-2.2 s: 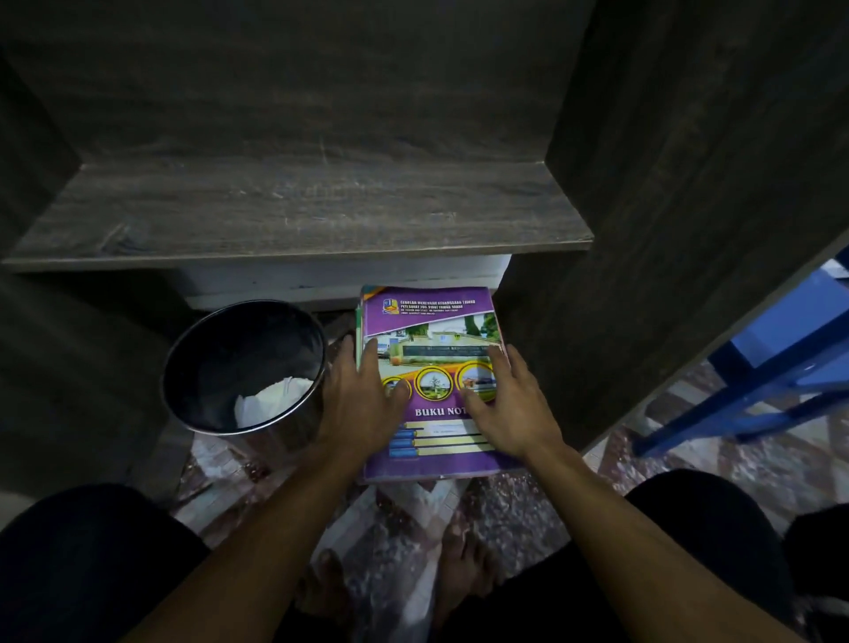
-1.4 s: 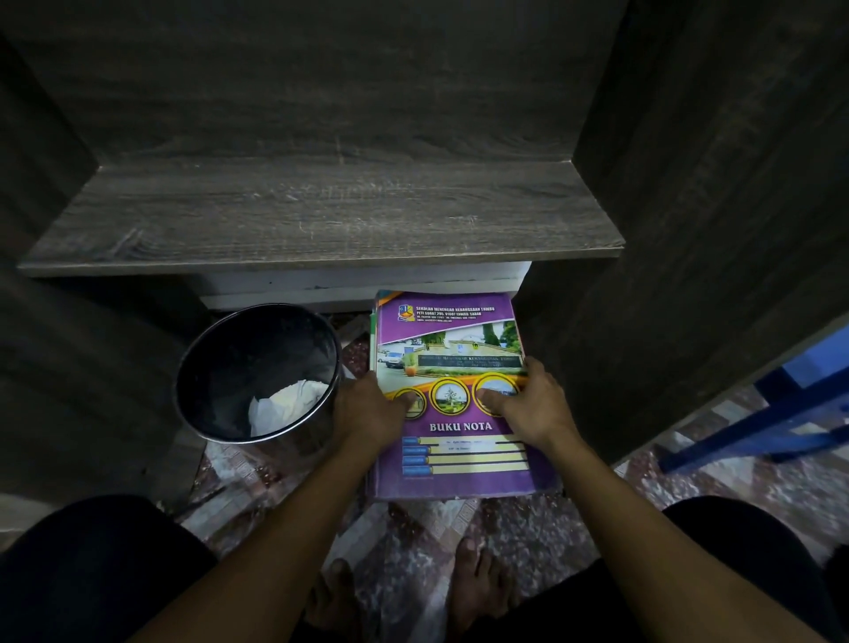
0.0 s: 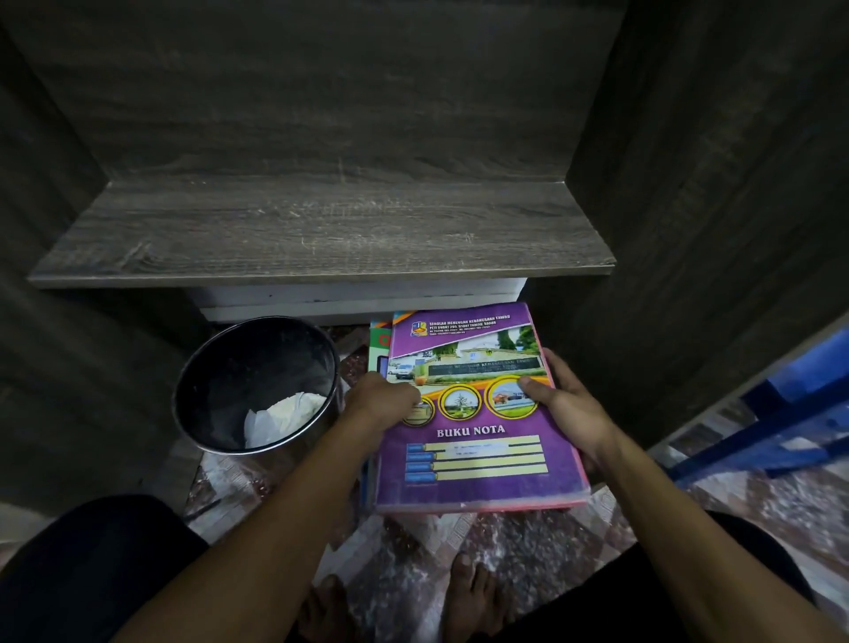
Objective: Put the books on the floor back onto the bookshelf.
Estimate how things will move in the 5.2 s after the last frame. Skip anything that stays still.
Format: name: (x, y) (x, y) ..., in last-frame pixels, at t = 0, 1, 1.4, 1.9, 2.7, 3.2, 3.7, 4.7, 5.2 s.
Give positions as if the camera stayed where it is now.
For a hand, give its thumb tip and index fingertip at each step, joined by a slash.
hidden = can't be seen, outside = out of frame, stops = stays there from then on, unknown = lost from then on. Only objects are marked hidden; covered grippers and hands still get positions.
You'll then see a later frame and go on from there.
purple Buku Nota notebook: (471, 404) (466, 423) (461, 421) (460, 425) (452, 416) (449, 415) (451, 440) (389, 288) (370, 265)
left hand: (423, 397)/(413, 395) (415, 394)/(403, 393) (417, 394)/(368, 364) (419, 414)/(401, 406) (412, 421)/(408, 406) (408, 415)/(409, 406) (402, 433)/(400, 404) (344, 283)/(335, 252) (336, 273)/(335, 254)
right hand: (519, 382)/(526, 359) (511, 409)/(510, 400) (510, 415)/(506, 404) (510, 417)/(503, 408) (498, 408)/(497, 396) (496, 413)/(496, 384) (506, 427)/(508, 389) (475, 283)/(476, 235) (431, 269)/(435, 233)

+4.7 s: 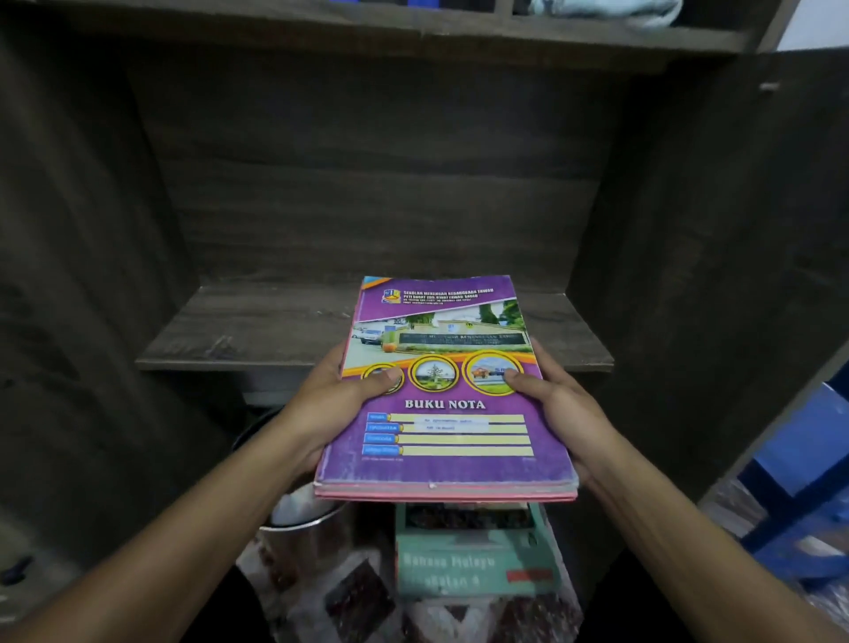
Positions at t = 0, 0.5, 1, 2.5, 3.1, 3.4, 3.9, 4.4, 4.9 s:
purple Buku Nota notebook: (442, 378) (417, 358) (394, 353) (116, 227) (125, 229) stops
pink Science workbook: hidden hidden (486, 396) (419, 375) (419, 374) (416, 373) (419, 360) (424, 361) (394, 347)
left hand: (404, 373)/(396, 349) (387, 365)/(385, 350) (359, 355)/(352, 355) (129, 282)/(116, 276) (154, 300)/(136, 305) (191, 348)/(162, 359) (375, 360)/(375, 366) (389, 357)/(366, 361) (348, 338)/(351, 342)
right hand: (502, 376)/(501, 340) (462, 364)/(464, 335) (463, 357)/(466, 333) (470, 364)/(484, 334) (470, 364)/(484, 334) (470, 365)/(479, 333) (474, 358)/(483, 332) (479, 356)/(487, 333) (483, 368)/(495, 336)

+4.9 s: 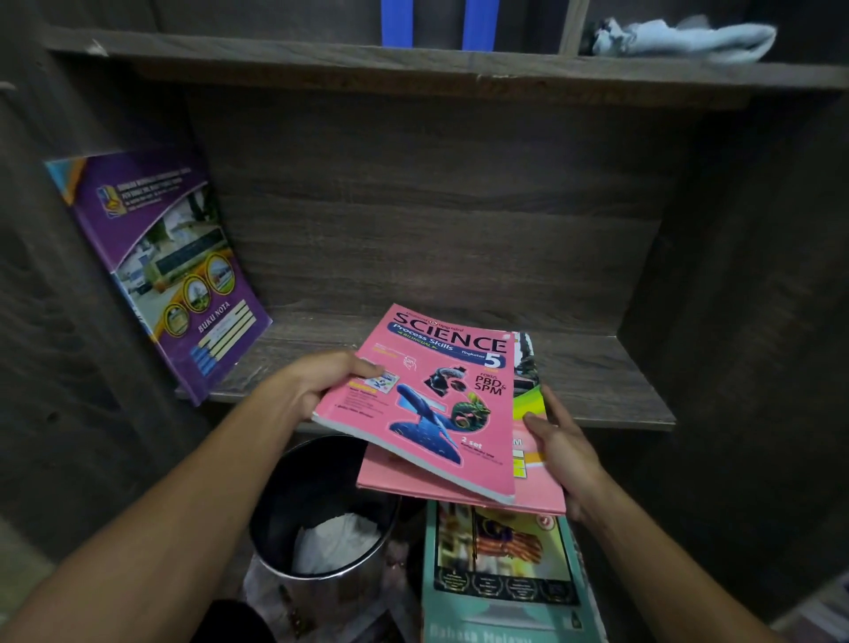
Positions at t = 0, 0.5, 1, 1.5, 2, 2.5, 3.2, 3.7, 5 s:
pink Science workbook: (431, 398) (396, 397) (203, 256) (175, 268) (186, 265) (177, 266) stops
pink and yellow log book: (528, 444) (512, 429) (466, 415) (466, 416) (465, 412) (460, 410) (458, 404) (450, 391) (226, 255)
green Bahasa Melayu 7.0 book: hidden hidden hidden hidden hidden hidden hidden (461, 473) (463, 412)
left hand: (383, 381)/(386, 385) (366, 379)/(375, 371) (215, 305)/(182, 267) (190, 342)/(157, 339) (186, 335)/(150, 358) (330, 387)/(314, 416) (396, 407)/(395, 418) (408, 378)/(413, 385) (256, 321)/(228, 277)
right hand: (525, 420)/(539, 384) (517, 424)/(525, 386) (520, 424)/(528, 383) (521, 425)/(528, 385) (520, 422)/(529, 383) (516, 420)/(529, 382) (537, 411)/(526, 385) (523, 417)/(516, 397) (528, 436)/(537, 408)

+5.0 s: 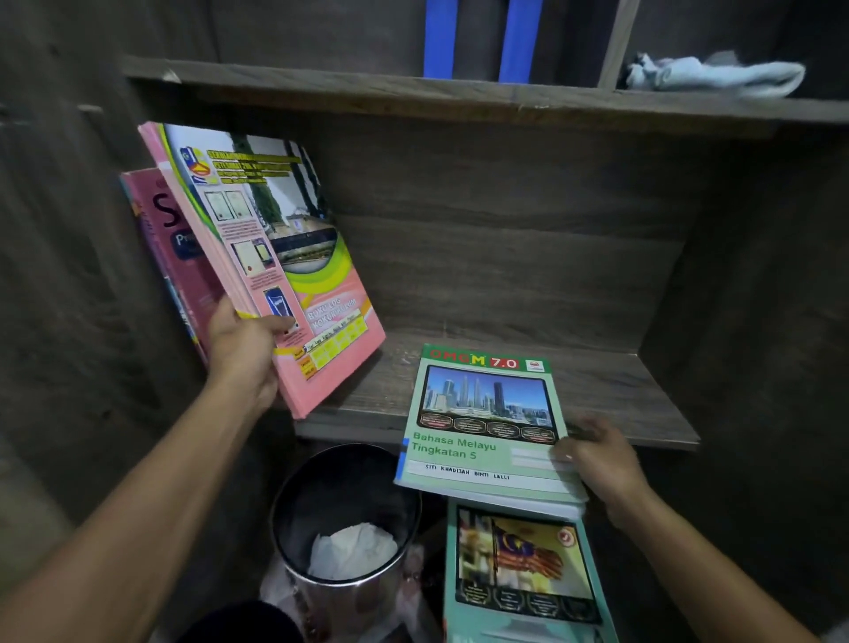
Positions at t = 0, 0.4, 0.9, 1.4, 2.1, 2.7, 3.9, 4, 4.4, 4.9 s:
purple Buku Nota notebook: hidden hidden hidden hidden hidden hidden (215, 231) (218, 227) (243, 257) (190, 260)
pink Science workbook: (172, 259) (172, 259) (172, 259) (172, 259) (172, 259) (168, 282) (231, 268) (229, 267) (246, 266) (216, 256)
pink and yellow log book: (272, 265) (291, 266) (252, 278) (230, 263) (239, 270) outside (205, 262) (214, 266) (202, 259) (162, 240)
left hand: (297, 328)/(272, 286) (306, 323)/(288, 283) (268, 298)/(252, 274) (221, 283)/(182, 274) (231, 278)/(225, 267) (23, 431)/(3, 448) (204, 267)/(198, 255) (214, 266)/(201, 249) (188, 293)/(178, 297) (188, 282)/(186, 299)
right hand: (553, 450)/(562, 422) (390, 403)/(407, 350) (278, 409)/(280, 360) (225, 347)/(224, 366) (299, 325)/(270, 305) (135, 239)/(179, 197) (238, 253)/(236, 227) (235, 257)/(236, 227) (254, 325)/(260, 308) (230, 343)/(247, 314)

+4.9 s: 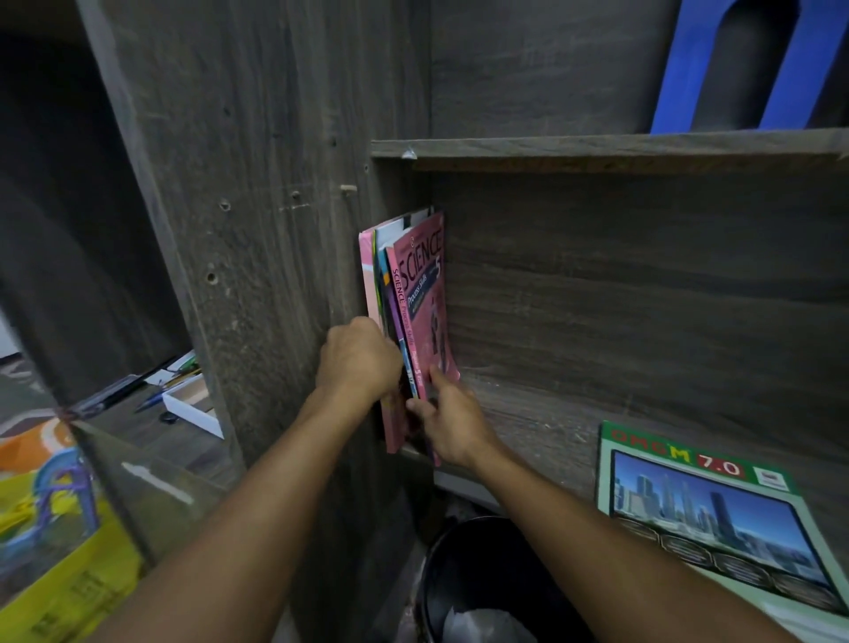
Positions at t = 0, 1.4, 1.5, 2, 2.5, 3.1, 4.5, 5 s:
purple Buku Nota notebook: (397, 318) (349, 379) (332, 389) (393, 375) (442, 317) (423, 320) (418, 326) (418, 326)
pink Science workbook: (424, 318) (420, 322) (420, 322) (455, 356) (383, 277) stops
pink and yellow log book: (375, 298) (405, 218) stops
left hand: (389, 338)/(383, 353) (327, 341)/(323, 339) (312, 350)/(307, 346) (364, 347)/(360, 331) (433, 334)/(424, 344) (392, 308)/(377, 311) (553, 434)/(543, 360) (710, 543)/(687, 465)
right hand: (413, 399)/(427, 369) (415, 407)/(410, 357) (416, 406)/(411, 354) (466, 410)/(466, 367) (425, 448)/(443, 391) (393, 428)/(419, 372) (632, 456)/(629, 365) (846, 590)/outside

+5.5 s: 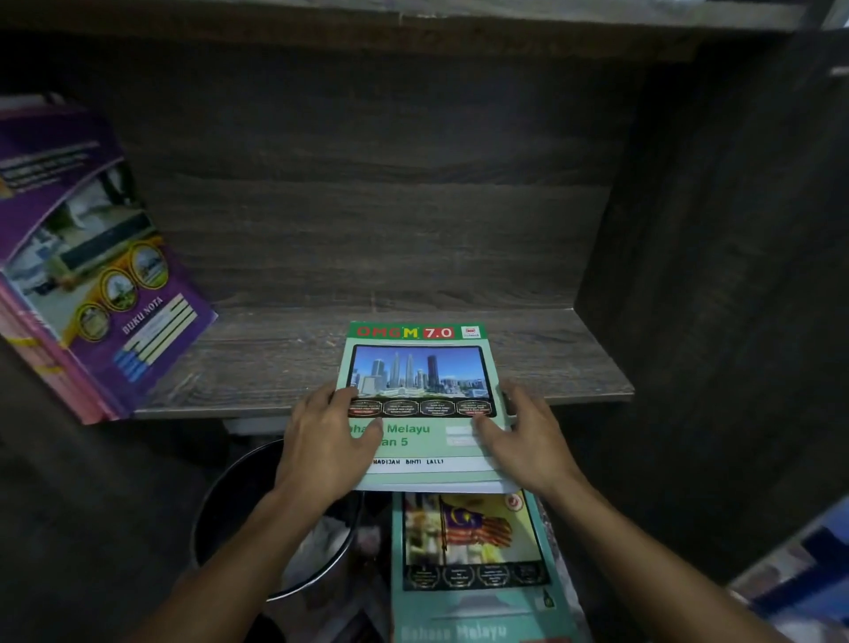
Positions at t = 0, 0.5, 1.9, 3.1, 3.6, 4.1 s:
green Bahasa Melayu 7.0 book: (422, 404) (419, 402) (320, 267) (110, 266) (92, 270) (92, 265)
left hand: (377, 418)/(354, 388) (362, 409)/(355, 400) (299, 279)/(296, 240) (37, 235)/(19, 240) outside (3, 245)/outside
right hand: (474, 415)/(493, 382) (481, 423)/(490, 383) (272, 393)/(330, 308) (121, 404)/(120, 324) (102, 403)/(115, 318) (96, 384)/(113, 311)

